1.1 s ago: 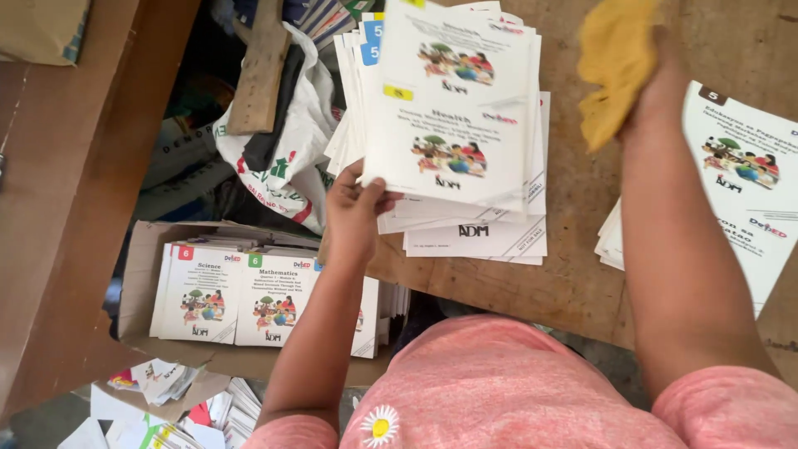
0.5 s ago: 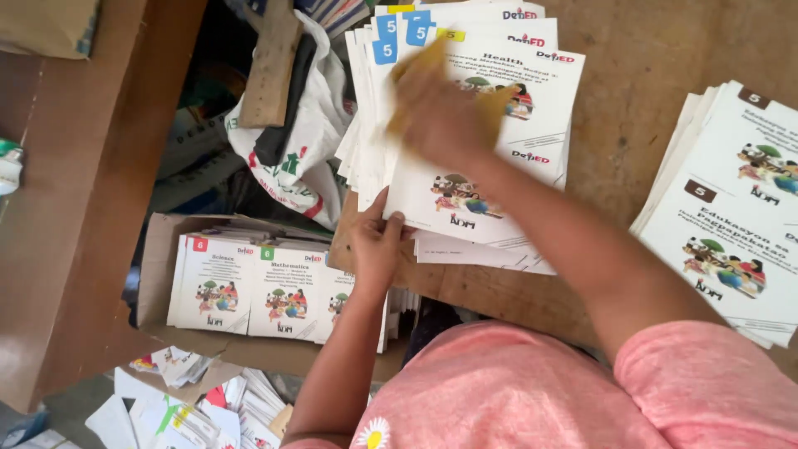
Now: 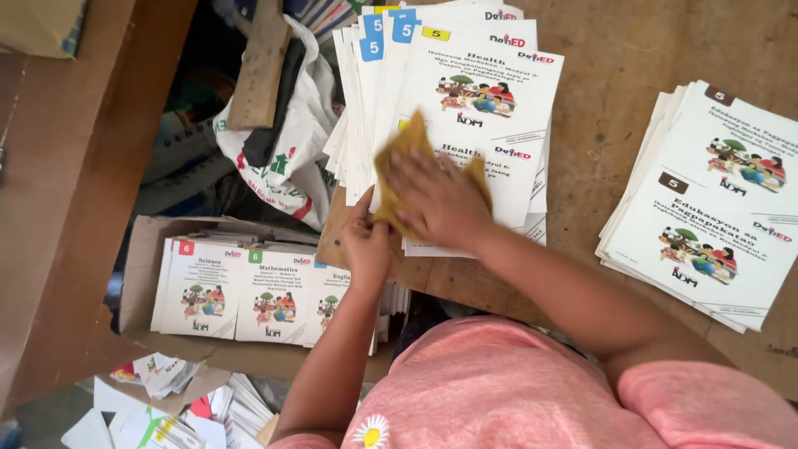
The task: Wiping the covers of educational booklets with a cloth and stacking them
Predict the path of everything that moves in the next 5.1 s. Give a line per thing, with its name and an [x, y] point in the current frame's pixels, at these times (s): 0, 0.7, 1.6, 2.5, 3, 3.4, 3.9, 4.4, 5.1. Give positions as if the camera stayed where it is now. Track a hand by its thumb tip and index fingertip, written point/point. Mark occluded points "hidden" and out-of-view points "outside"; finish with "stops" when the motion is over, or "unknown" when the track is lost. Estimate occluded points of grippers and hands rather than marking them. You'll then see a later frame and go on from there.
yellow cloth: [421, 177] [689, 85] [435, 35] [485, 99] [494, 101] stops
Health booklet with yellow tabs: [474, 125] [441, 110] [427, 133] [347, 149] [582, 174] [724, 205] [731, 210] outside outside
stack of white booklets: [711, 202] [711, 202] [711, 202] [711, 202] [711, 202] [711, 202] [710, 210] [796, 237] outside
left hand: [380, 209]/[369, 187] [447, 204]/[457, 206] [452, 234]/[462, 232] [168, 202]/[183, 209] [482, 177]/[475, 149] [597, 243]/[593, 232] [692, 189]/[642, 186] [702, 282]/[688, 236] [704, 274]/[687, 227]
right hand: [408, 193]/[407, 165] [674, 79]/[661, 67] [405, 53]/[395, 30] [493, 92]/[500, 59] [671, 189]/[684, 165] [797, 208]/outside [787, 206]/[794, 208] outside outside

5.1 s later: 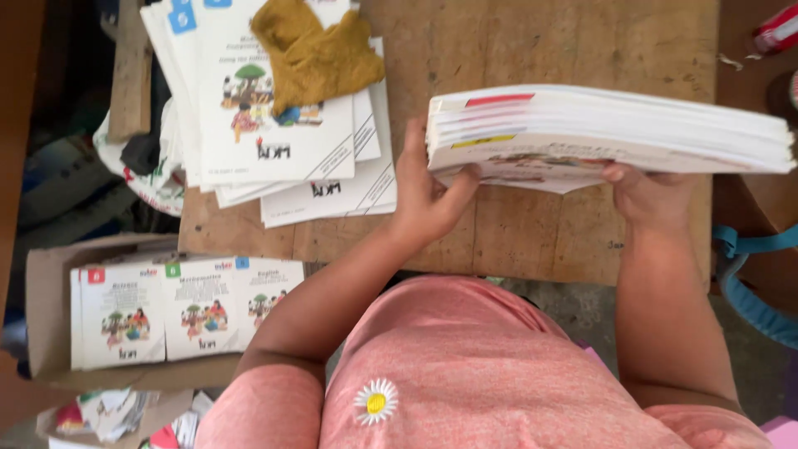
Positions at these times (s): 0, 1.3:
Health booklet with yellow tabs: [586, 165] [406, 184]
stack of white booklets: [592, 137] [424, 160]
left hand: [473, 162]/[450, 120] [337, 256]/[291, 224]
right hand: [611, 168]/[635, 135] [468, 191]/[485, 140]

